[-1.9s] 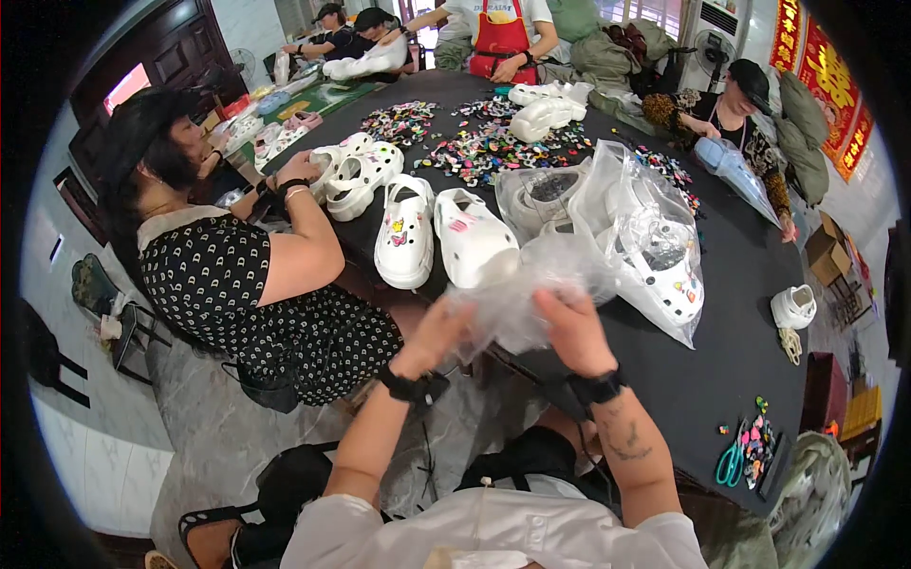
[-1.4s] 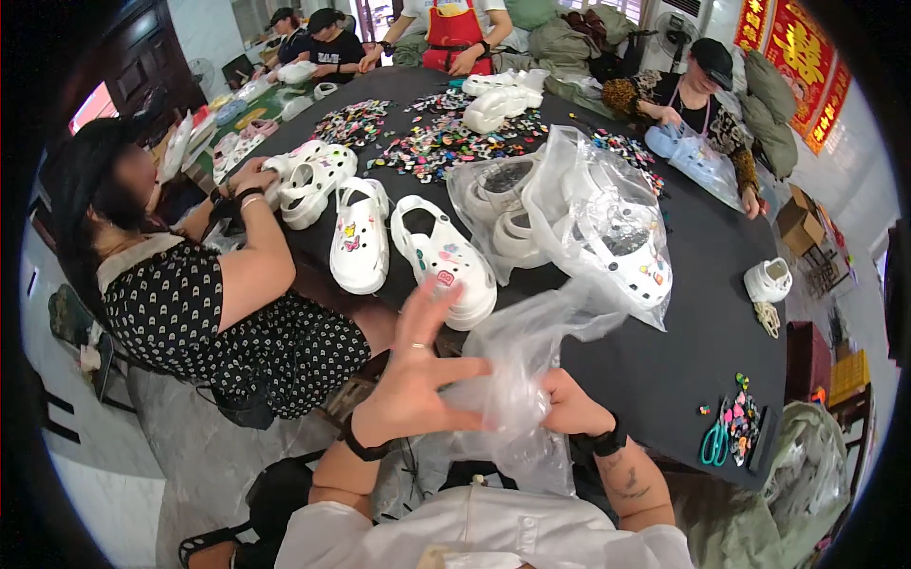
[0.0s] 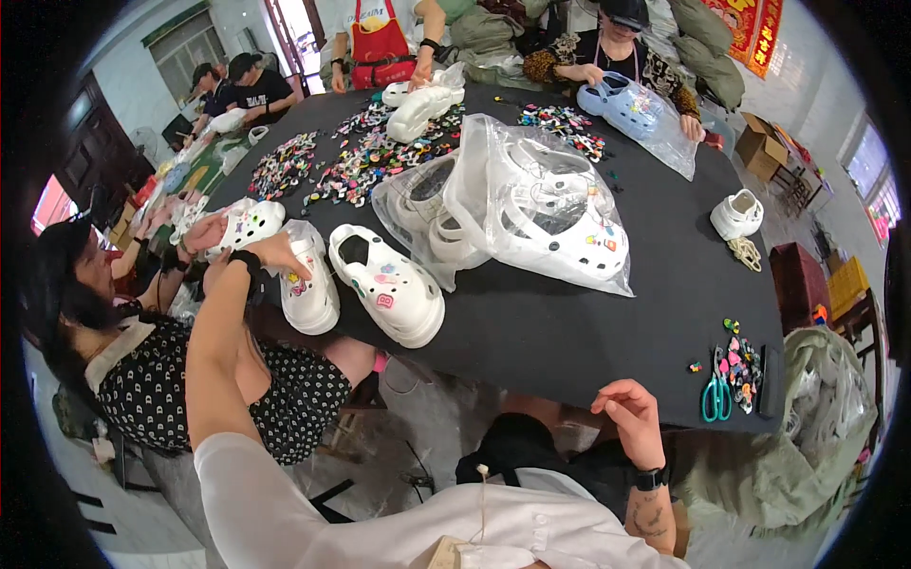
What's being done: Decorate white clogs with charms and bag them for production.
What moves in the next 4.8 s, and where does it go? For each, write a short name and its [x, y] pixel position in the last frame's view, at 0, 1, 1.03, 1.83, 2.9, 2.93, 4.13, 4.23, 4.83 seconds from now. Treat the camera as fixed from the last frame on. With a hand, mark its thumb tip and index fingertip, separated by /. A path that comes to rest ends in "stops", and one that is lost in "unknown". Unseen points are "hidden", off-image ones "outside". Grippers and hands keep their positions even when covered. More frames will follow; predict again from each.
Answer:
clear plastic bag: [541, 202] [541, 202] [541, 202] [541, 202] [601, 348] [607, 347] [592, 350] [593, 353] [587, 358]
white clog with ice cream charm: [555, 236] [555, 236] [555, 236] [555, 236] [574, 369] [575, 371] [561, 385] [569, 386] [569, 402]
white clog with sunglasses charm: [548, 174] [548, 174] [548, 174] [548, 174] [644, 339] [642, 344] [629, 339] [635, 341] [637, 348]
left hand: [305, 280]/[295, 258] [304, 257]/[293, 229] [308, 256]/[299, 222] [534, 224]/[505, 172] [590, 244]/[600, 245] [589, 249]/[599, 249] [552, 335]/[600, 298] [564, 330]/[615, 295] [579, 341]/[590, 336]
right hand: [605, 405]/[603, 391] [617, 421]/[614, 411] [622, 422]/[619, 413] [652, 442]/[651, 427] [657, 449]/[647, 423] [652, 447]/[641, 422] [728, 379]/[734, 369] [735, 385]/[742, 374] [627, 433]/[615, 423]

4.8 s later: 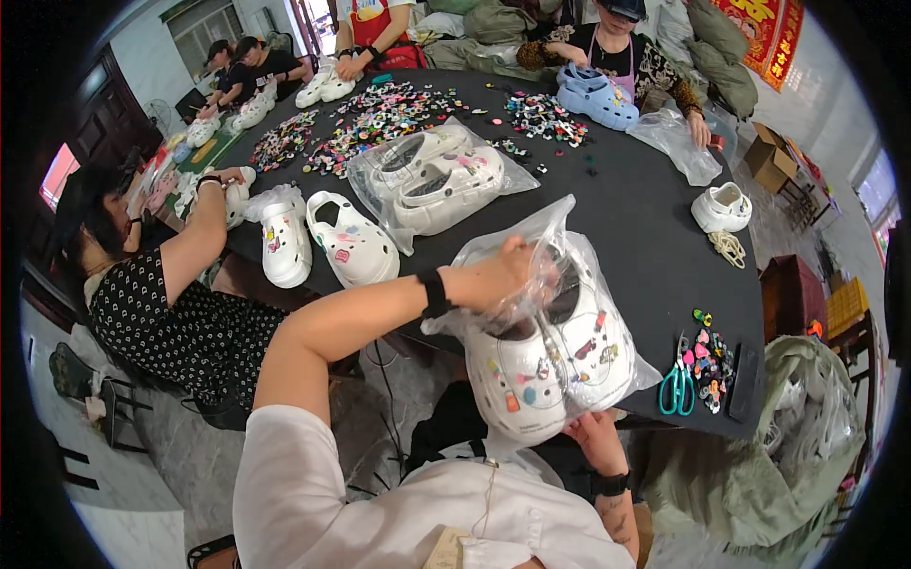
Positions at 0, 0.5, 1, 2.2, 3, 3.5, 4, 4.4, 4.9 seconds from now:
clear plastic bag: [541, 334] [543, 334] [585, 354] [760, 421] [617, 442] [578, 437] [597, 407] [547, 386] [600, 404]
white clog with ice cream charm: [512, 373] [486, 385] [411, 334] [475, 353] [531, 305] stops
white clog with sunglasses charm: [587, 324] [556, 305] [445, 244] [560, 310] [612, 318] stops
small gray and yellow charm: hidden [591, 326] [461, 237] [590, 355] hidden hidden hidden [616, 366] [616, 366]
flaming basketball charm: [542, 370] [502, 369] [397, 300] [503, 362] [547, 321] stops
left hand: [524, 310]/[536, 306] [456, 314]/[481, 298] [363, 268]/[370, 253] [486, 296]/[510, 296] [553, 483]/[602, 395] [542, 427]/[560, 420] [582, 417]/[593, 363] [549, 365]/[546, 338] [579, 416]/[592, 332]
right hand: [575, 415]/[565, 404] [609, 419]/[600, 418] [700, 408]/[690, 408] [648, 504]/[648, 482] [562, 453]/[559, 432] [585, 439]/[594, 380] [633, 404]/[618, 374] [590, 452]/[611, 382] [603, 418]/[603, 393]

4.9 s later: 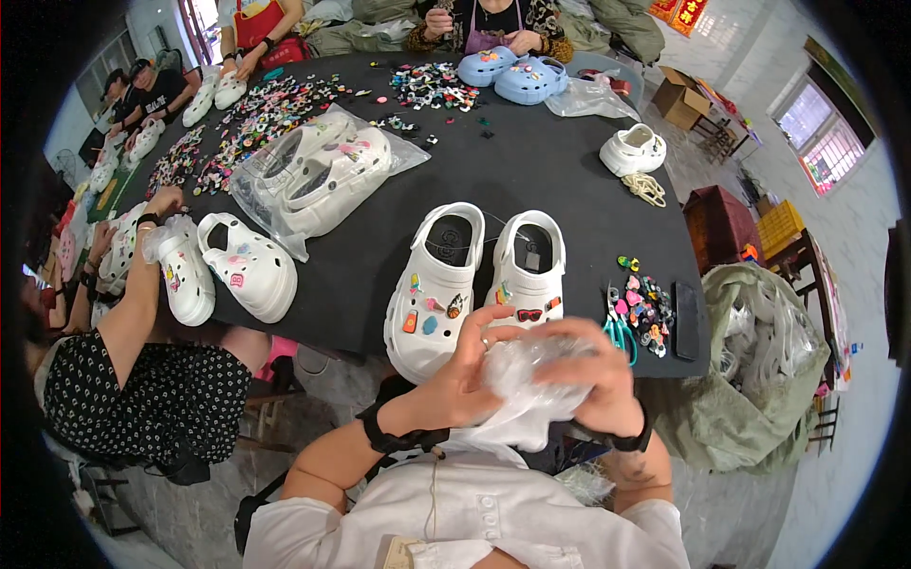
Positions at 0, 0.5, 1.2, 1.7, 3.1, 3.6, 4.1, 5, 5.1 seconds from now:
clear plastic bag: [534, 381] [538, 238] [532, 250] [530, 248] [537, 253] stops
small gray and yellow charm: [542, 338] [542, 338] [542, 338] hidden [551, 333] [554, 331] [552, 333] [561, 333] [572, 328]
left hand: [513, 401]/[507, 308] [548, 396]/[552, 332] [542, 388]/[543, 337] [543, 388]/[547, 337] [451, 361]/[412, 307] [457, 371]/[405, 308] [455, 371]/[404, 310] [498, 380]/[521, 362] [497, 378]/[518, 358]
right hand: [539, 397]/[532, 374] [569, 247]/[552, 237] [510, 305]/[544, 282] [514, 284]/[545, 229] [502, 396]/[564, 319] [534, 377]/[577, 325] [539, 331]/[563, 340] [556, 332]/[560, 346] [573, 324]/[576, 348]

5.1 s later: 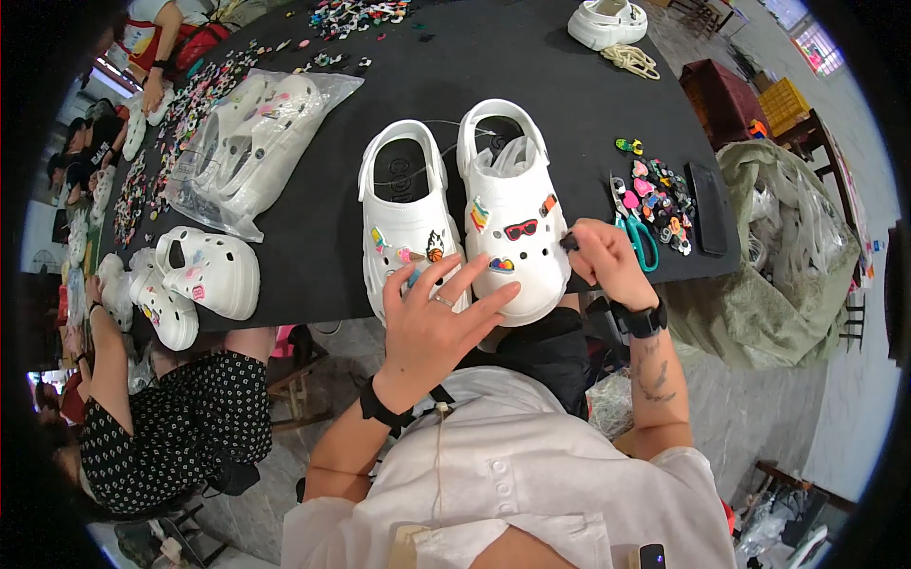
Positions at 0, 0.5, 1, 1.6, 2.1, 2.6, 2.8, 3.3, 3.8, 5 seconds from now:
small gray and yellow charm: [569, 243] [667, 197] hidden hidden hidden hidden hidden hidden hidden hidden
left hand: [492, 317]/[511, 291] [422, 311]/[409, 295] [425, 301]/[381, 302] [412, 294]/[376, 296] [394, 288]/[384, 285] [380, 287]/[378, 293] [386, 289]/[381, 295] [430, 267]/[440, 222] [424, 255]/[414, 236] [455, 261]/[425, 261]
right hand: [571, 235]/[581, 263] [671, 199]/[671, 225] [676, 203]/[675, 226] [493, 295]/[529, 296] [473, 320]/[492, 278] [455, 351]/[421, 309] [456, 351]/[423, 308] [460, 348]/[431, 308] stops

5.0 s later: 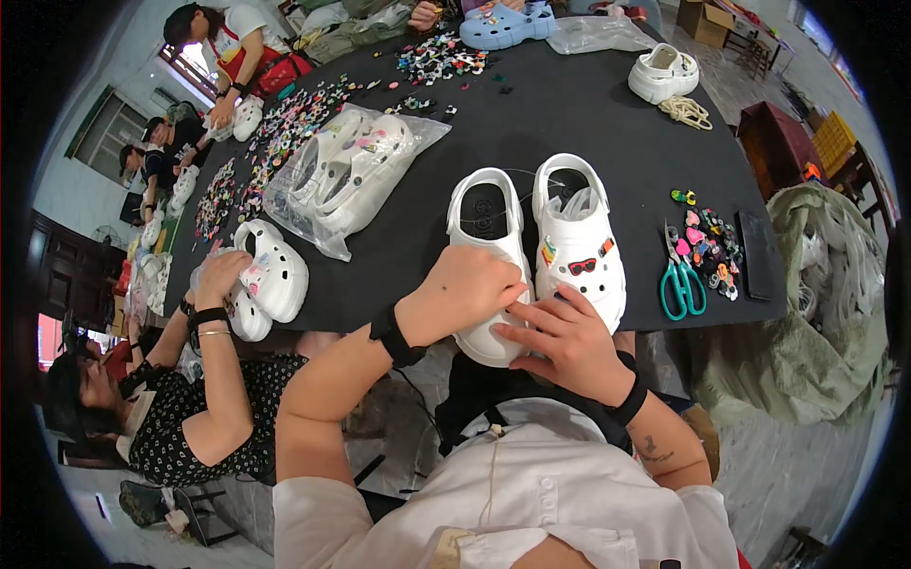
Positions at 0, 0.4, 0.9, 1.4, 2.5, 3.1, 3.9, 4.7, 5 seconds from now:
flaming basketball charm: hidden hidden hidden [502, 283] hidden [522, 312] [523, 314] [724, 251] hidden
left hand: [525, 290]/[499, 289] [510, 306]/[508, 302] [521, 299]/[498, 297] [499, 317]/[467, 269] [542, 353]/[495, 286] [524, 357]/[485, 268] [522, 350]/[527, 290] [500, 330]/[490, 256] [559, 291]/[557, 215]
right hand: [525, 366]/[502, 329] [525, 368]/[504, 333] [519, 368]/[512, 333] [493, 312]/[533, 299] [535, 307]/[547, 319] [531, 326]/[538, 323] [533, 331]/[540, 329] [719, 255]/[719, 249] [718, 268]/[726, 250]

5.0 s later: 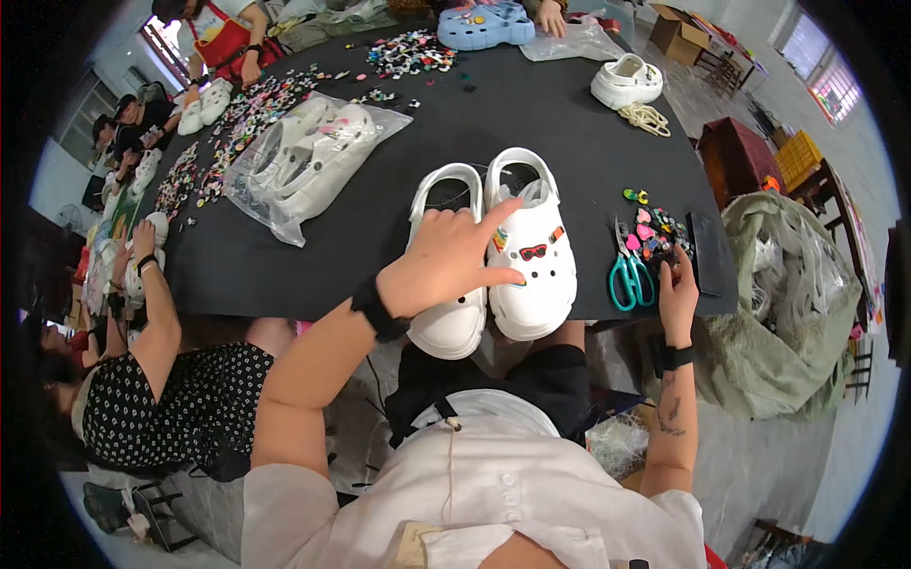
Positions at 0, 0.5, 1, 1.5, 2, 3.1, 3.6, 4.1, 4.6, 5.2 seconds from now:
clear plastic bag: [524, 192] [532, 202] [532, 220] hidden hidden hidden hidden hidden hidden hidden
white clog with ice cream charm: [447, 263] [450, 268] [443, 277] [235, 294] [196, 281] [191, 274] stops
white clog with sunglasses charm: [530, 245] [527, 250] [525, 265] [299, 275] [236, 256] stops
bagged pair of white clogs: [309, 161] [309, 161] [309, 161] [309, 161] [309, 161] [387, 186] [452, 243] [457, 250] [463, 249] [460, 266]
left hand: [508, 279]/[508, 206] [522, 263]/[530, 219] [508, 280]/[502, 256] [251, 278]/[248, 259] [214, 251]/[208, 238] [398, 217]/[380, 205] [365, 278]/[358, 268] [361, 286]/[366, 269] [430, 284]/[410, 231] [428, 292]/[427, 276]
right hand: [667, 265]/[675, 247] [585, 275]/[582, 263] [584, 257]/[577, 251] [574, 265]/[569, 260] [569, 268]/[569, 263] [562, 265]/[560, 261] [568, 265]/[577, 240] [571, 260]/[571, 245] [575, 260]/[572, 245] [589, 248]/[565, 241]

